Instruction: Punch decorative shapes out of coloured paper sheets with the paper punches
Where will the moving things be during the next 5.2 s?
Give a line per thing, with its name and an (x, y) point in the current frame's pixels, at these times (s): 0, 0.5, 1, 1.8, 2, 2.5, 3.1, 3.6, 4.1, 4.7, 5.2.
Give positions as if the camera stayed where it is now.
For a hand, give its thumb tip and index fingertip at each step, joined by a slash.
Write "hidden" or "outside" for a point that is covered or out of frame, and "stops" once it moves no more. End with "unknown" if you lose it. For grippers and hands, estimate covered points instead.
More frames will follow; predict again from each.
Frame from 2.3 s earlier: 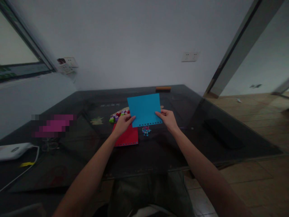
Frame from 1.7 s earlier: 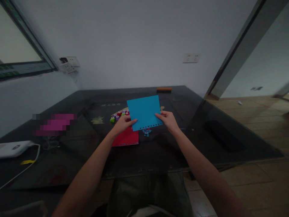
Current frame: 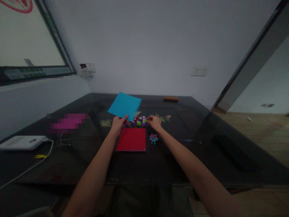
blue paper sheet with punched edge: (125, 106) (127, 107) (135, 108) (146, 112) (147, 113) (147, 113) (148, 113) (151, 116) stops
purple paper punch: (144, 120) (144, 120) (145, 123) (157, 131) (158, 130) (159, 130) (159, 130) (158, 133) stops
left hand: (129, 116)/(127, 117) (130, 116)/(128, 117) (137, 118)/(135, 120) (148, 125)/(146, 124) (149, 126)/(146, 125) (148, 126)/(146, 125) (149, 127)/(147, 126) (151, 130)/(149, 127) (151, 130)/(150, 127) stops
right hand: (147, 121)/(147, 120) (142, 123)/(146, 124) (144, 125)/(146, 123) (155, 135)/(155, 129) (157, 131)/(156, 128) (158, 132)/(156, 129) (159, 132)/(158, 128) (156, 134)/(157, 131) (156, 135)/(156, 132) stops

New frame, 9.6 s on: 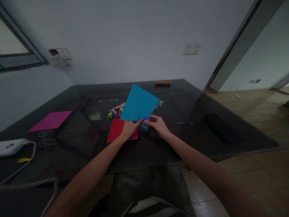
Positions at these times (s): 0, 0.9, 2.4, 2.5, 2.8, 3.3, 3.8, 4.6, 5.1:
blue paper sheet with punched edge: (140, 104) (138, 104) (137, 105) (136, 105) (138, 102) (139, 106) (146, 108) (153, 109) (155, 109)
purple paper punch: (147, 119) (147, 119) (143, 115) (143, 116) (145, 120) (149, 121) (155, 122) stops
left hand: (142, 119)/(141, 118) (144, 120)/(143, 120) (139, 114)/(140, 115) (140, 114)/(141, 116) (144, 118)/(143, 118) (147, 120)/(145, 117) (148, 119)/(148, 120) (149, 120)/(151, 120) (147, 120)/(151, 118)
right hand: (144, 122)/(147, 119) (145, 120)/(146, 121) (146, 122)/(145, 120) (148, 119)/(146, 119) (147, 119)/(147, 118) (149, 124)/(151, 117) (156, 123)/(155, 120) stops

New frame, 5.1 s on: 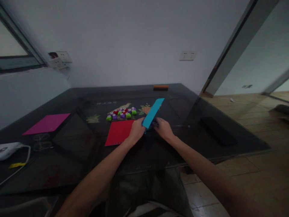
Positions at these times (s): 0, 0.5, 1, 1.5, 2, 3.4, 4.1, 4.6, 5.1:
blue paper sheet with punched edge: (153, 113) (143, 107) (140, 106) (143, 109) (155, 121) (152, 118) (170, 115) (175, 124) (174, 127)
purple paper punch: (154, 124) (158, 118) (167, 106) (167, 108) (166, 109) hidden hidden (170, 109) (170, 109)
left hand: (145, 123)/(149, 121) (140, 116)/(139, 118) (138, 114)/(136, 116) (140, 115)/(138, 117) (149, 123)/(148, 121) (143, 118)/(143, 117) (156, 114)/(157, 110) (168, 132)/(170, 128) (166, 134)/(168, 129)
right hand: (154, 125)/(153, 122) (156, 122)/(157, 117) (166, 109)/(166, 105) (166, 109)/(165, 107) (167, 111)/(166, 106) (158, 111)/(161, 112) (177, 111)/(178, 112) (180, 118)/(181, 119) (182, 119)/(182, 116)

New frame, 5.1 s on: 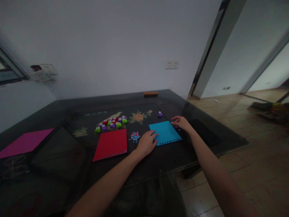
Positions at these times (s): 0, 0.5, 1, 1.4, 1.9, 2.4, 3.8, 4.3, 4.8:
left hand: (157, 140)/(159, 135) (157, 140)/(159, 134) (157, 140)/(159, 134) (157, 140)/(158, 133) (156, 138)/(157, 133) (156, 140)/(157, 134) (105, 130)/(108, 128) (111, 139)/(111, 132) (111, 140)/(112, 131)
right hand: (171, 123)/(171, 120) (171, 127)/(172, 121) (171, 126)/(172, 121) (171, 126)/(172, 121) (171, 125)/(172, 121) (171, 127)/(172, 122) (136, 124)/(135, 122) (119, 138)/(121, 129) (119, 137)/(121, 131)

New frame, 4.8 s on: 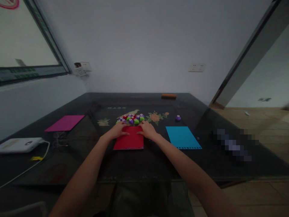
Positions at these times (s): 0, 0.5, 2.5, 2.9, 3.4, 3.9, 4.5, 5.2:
red paper sheet with punched edge: (130, 137) (130, 137) (160, 121) (162, 119) stops
left hand: (129, 134)/(130, 127) (129, 134)/(129, 127) (149, 120)/(147, 126) (150, 122)/(147, 127) (150, 122)/(147, 126) (149, 122)/(147, 126) (149, 122)/(147, 126) (143, 118)/(144, 122)
right hand: (137, 133)/(139, 127) (137, 133)/(139, 126) (164, 124)/(163, 122) (166, 122)/(164, 120) stops

